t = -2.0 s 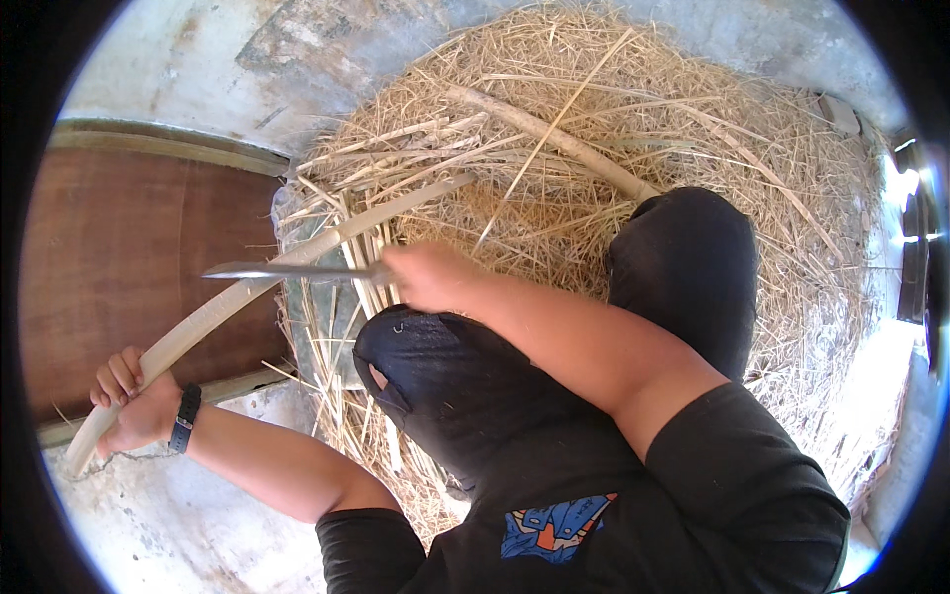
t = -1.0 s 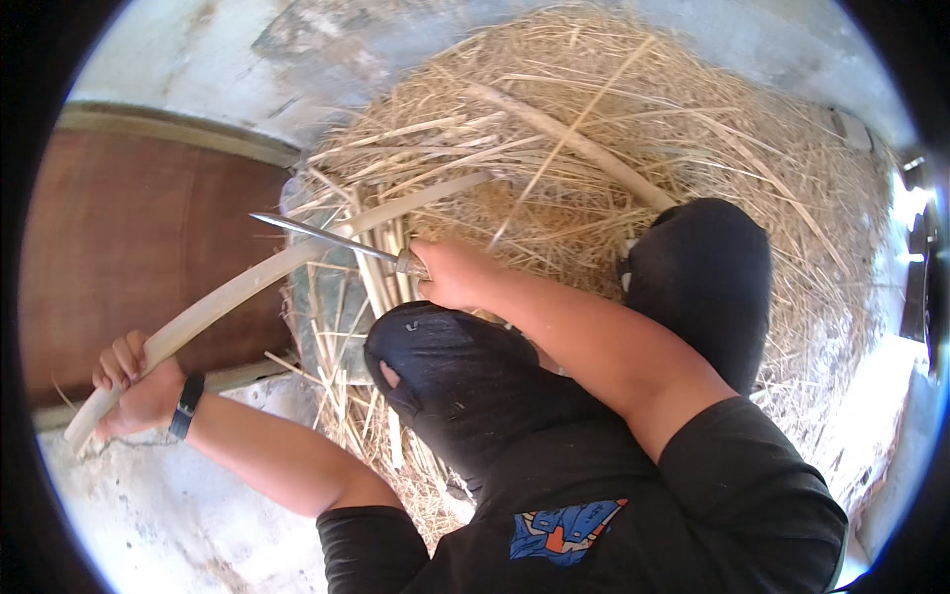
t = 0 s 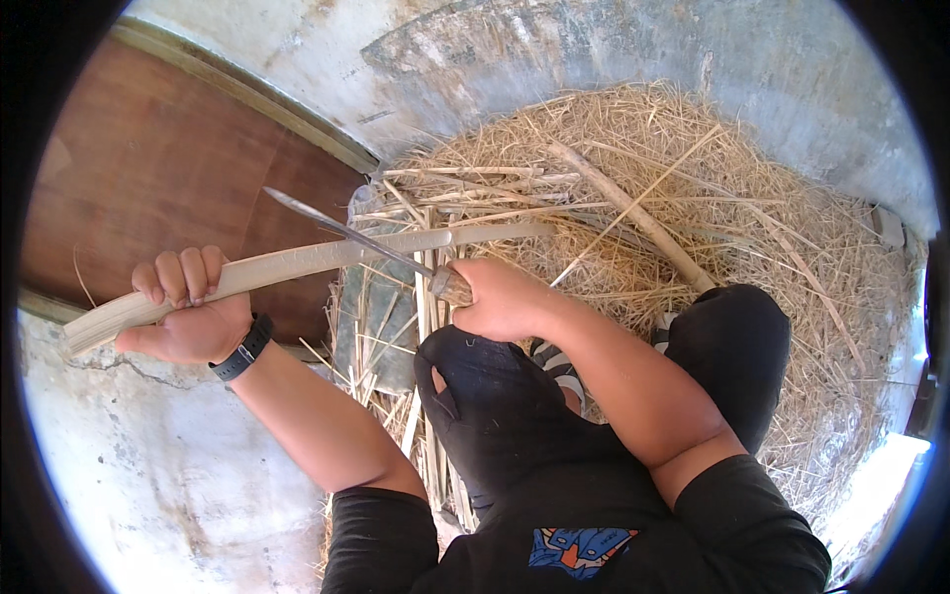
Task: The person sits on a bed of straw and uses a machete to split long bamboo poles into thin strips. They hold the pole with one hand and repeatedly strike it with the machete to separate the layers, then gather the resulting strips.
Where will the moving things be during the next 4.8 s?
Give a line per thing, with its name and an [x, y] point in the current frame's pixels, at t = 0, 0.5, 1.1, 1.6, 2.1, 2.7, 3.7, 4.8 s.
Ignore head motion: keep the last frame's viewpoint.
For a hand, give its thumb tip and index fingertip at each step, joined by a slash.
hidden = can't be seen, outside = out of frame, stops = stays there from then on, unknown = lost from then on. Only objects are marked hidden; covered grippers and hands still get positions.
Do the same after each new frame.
machete: [365, 242] [425, 226] [470, 246] [439, 235] [455, 234] [406, 251] [378, 281] [519, 274]
smooth flat bamboo strip: [304, 260] [312, 266] [328, 267] [345, 278] [356, 291] [377, 296] [359, 293] [356, 307]
left hand: [113, 358]/[156, 303] [115, 380]/[158, 319] [112, 382]/[155, 322] [123, 403]/[162, 359] [143, 429]/[174, 388] [151, 449]/[183, 411] [136, 422]/[170, 374] [158, 419]/[187, 371]
right hand: [468, 310]/[460, 286] [460, 305]/[462, 282] [498, 305]/[500, 284] [506, 300]/[502, 287] [509, 299]/[509, 287] [497, 306]/[492, 284] [479, 322]/[474, 296] [542, 314]/[541, 300]

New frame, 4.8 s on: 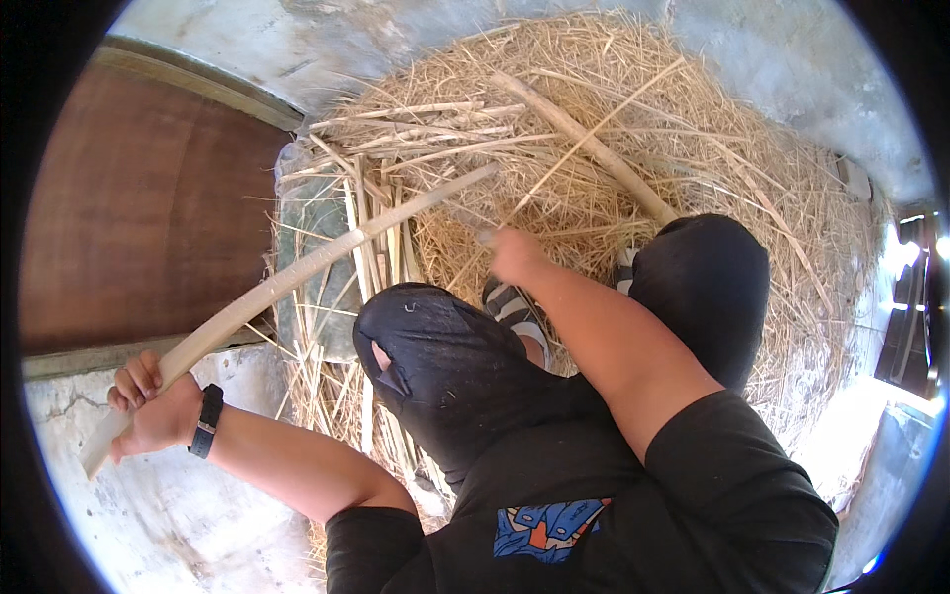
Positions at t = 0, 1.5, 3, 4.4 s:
machete: [463, 217] outside [508, 126] [427, 141]
smooth flat bamboo strip: [282, 282] [357, 258] stops
left hand: [113, 465]/[124, 401] [328, 411]/[334, 395] outside outside
right hand: [494, 259]/[491, 243] [572, 81]/[582, 33] [607, 168]/[563, 106] [526, 171]/[537, 163]

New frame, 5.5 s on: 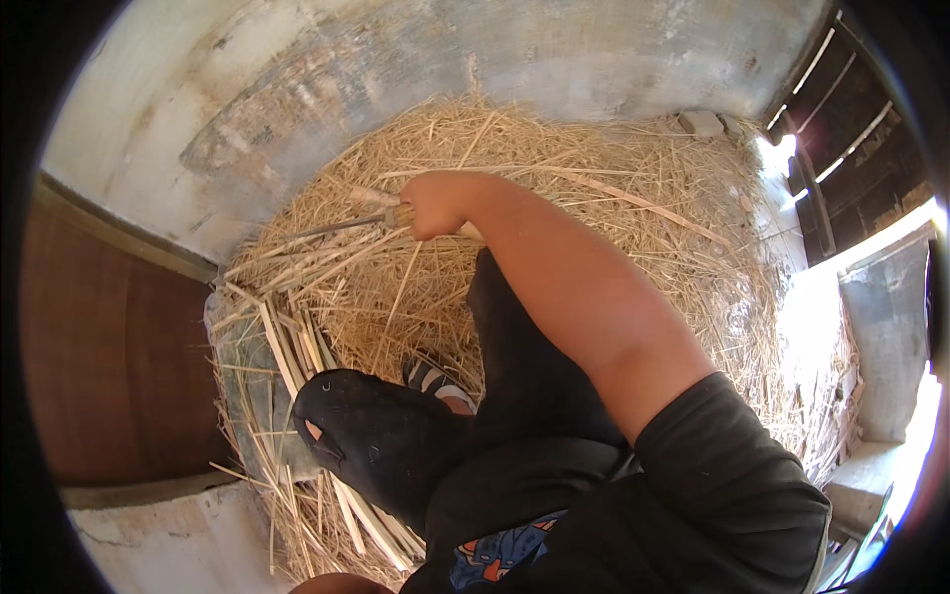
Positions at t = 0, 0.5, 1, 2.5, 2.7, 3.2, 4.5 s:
machete: [341, 226] [360, 224] [362, 177] [654, 208] [649, 246] hidden [441, 193]
long thin bamboo sliver: [416, 252] [416, 252] [416, 252] [416, 252] [416, 252] [416, 252] [450, 232]
right hand: [425, 236]/[418, 215] [438, 230]/[426, 204] [445, 200]/[441, 188] [668, 241]/[672, 239] [666, 285]/[673, 276] [669, 304]/[679, 298] [506, 204]/[505, 187]

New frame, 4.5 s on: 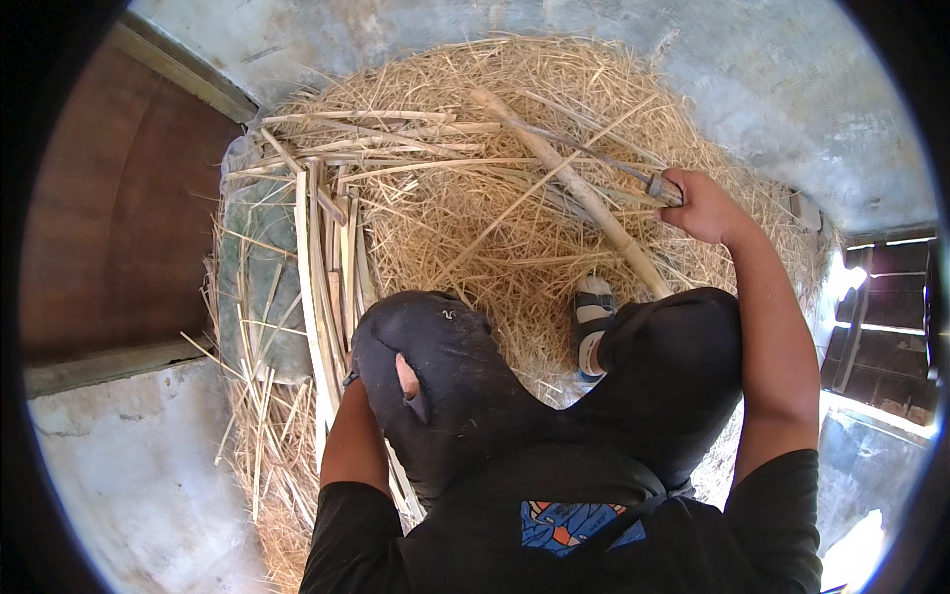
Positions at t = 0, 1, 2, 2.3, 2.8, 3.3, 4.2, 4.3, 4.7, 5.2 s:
machete: [597, 156] [617, 171] [619, 179] [618, 183] [609, 190] [594, 182] [556, 215] [552, 218] [533, 235] [573, 180]
long thin bamboo sliver: [546, 178] [286, 215] [280, 272] [280, 272] [280, 272] [280, 272] [280, 272] [280, 272] [280, 272] hidden
left hand: [392, 352]/[378, 333] [301, 408]/[302, 413] [361, 452]/[338, 456] [360, 437]/[337, 439] [368, 435]/[343, 436] [366, 430]/[341, 430] [360, 438]/[347, 437] [359, 437]/[350, 435] [319, 383]/[314, 380] [396, 177]/[383, 176]
right hand: [663, 214]/[667, 193] [673, 224]/[675, 203] [676, 231]/[679, 209] [674, 233]/[677, 210] [666, 233]/[669, 206] [656, 221]/[658, 199] [537, 142]/[543, 140] [540, 148]/[543, 146] [578, 215]/[581, 199] [621, 198]/[630, 187]

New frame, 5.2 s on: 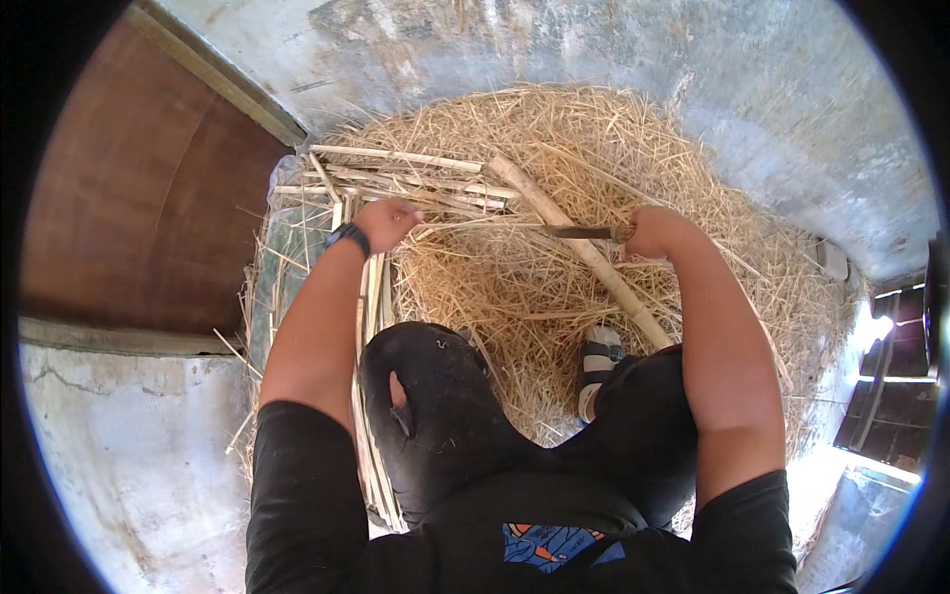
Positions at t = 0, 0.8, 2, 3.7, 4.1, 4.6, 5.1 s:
machete: [582, 232] [642, 211] [634, 215] [639, 218] [642, 229] [580, 151] [419, 129]
bamboo strip with a knobby node: [430, 198] [430, 188] [371, 95] [227, 136] [226, 246] [245, 216] [264, 219]
tangled wisp of straw: hidden hidden [382, 6] hidden [54, 277] hidden hidden
left hand: [420, 219]/[410, 216] [505, 210]/[505, 196] [401, 11]/[393, 2] unknown
right hand: [627, 251]/[639, 240] [679, 241]/[686, 232] [673, 243]/[681, 232] [677, 245]/[689, 233] [680, 256]/[688, 239] [632, 203]/[639, 196] [508, 214]/[516, 188]

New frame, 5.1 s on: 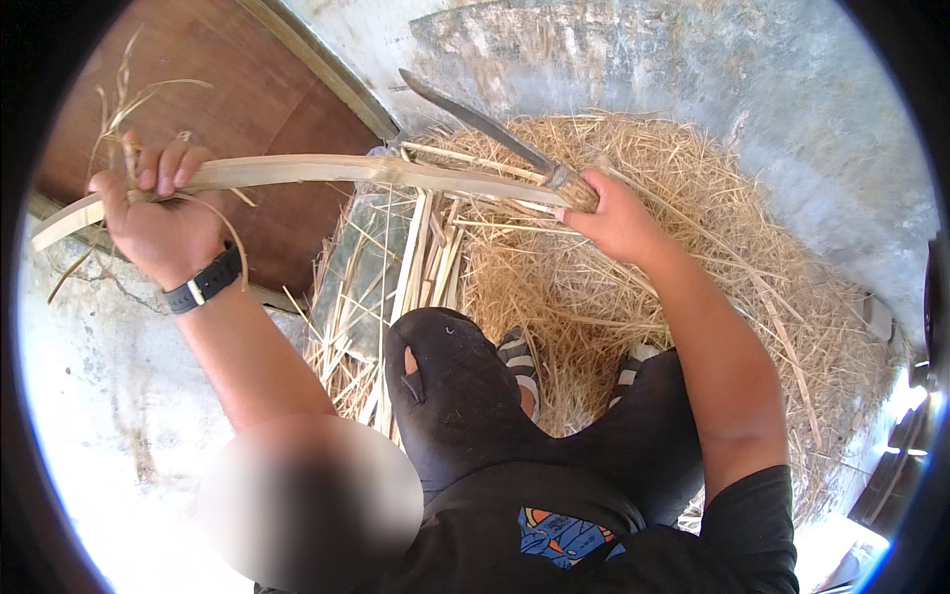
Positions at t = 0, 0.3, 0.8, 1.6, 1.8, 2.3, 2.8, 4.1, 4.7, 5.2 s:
machete: [500, 135] [506, 145] [571, 128] [599, 133] [599, 133] [598, 138] [598, 141] [610, 143] [602, 147] [580, 156]
bamboo strip with a knobby node: [378, 169] [428, 180] [492, 174] [534, 171] [535, 170] [538, 179] [535, 178] [552, 177] [573, 195] [661, 191]
tangled wisp of straw: [126, 148] [185, 133] [273, 153] [376, 140] [374, 143] [367, 151] [359, 145] [335, 166] hidden hidden
left hand: [99, 173]/[134, 140] [155, 155]/[194, 126] [210, 192]/[260, 178] [353, 319]/[355, 329] [367, 250]/[375, 253] [393, 194]/[411, 213] [418, 176]/[431, 189] [369, 209]/[392, 230] [387, 213]/[356, 179] [534, 239]/[525, 198]
right hand: [566, 214]/[576, 195] [585, 228]/[591, 200] [638, 211]/[638, 180] [662, 210]/[660, 192] [662, 210]/[660, 190] [663, 214]/[661, 193] [661, 213]/[661, 195] [668, 215]/[666, 191] [679, 210]/[678, 194] [683, 196]/[681, 180]

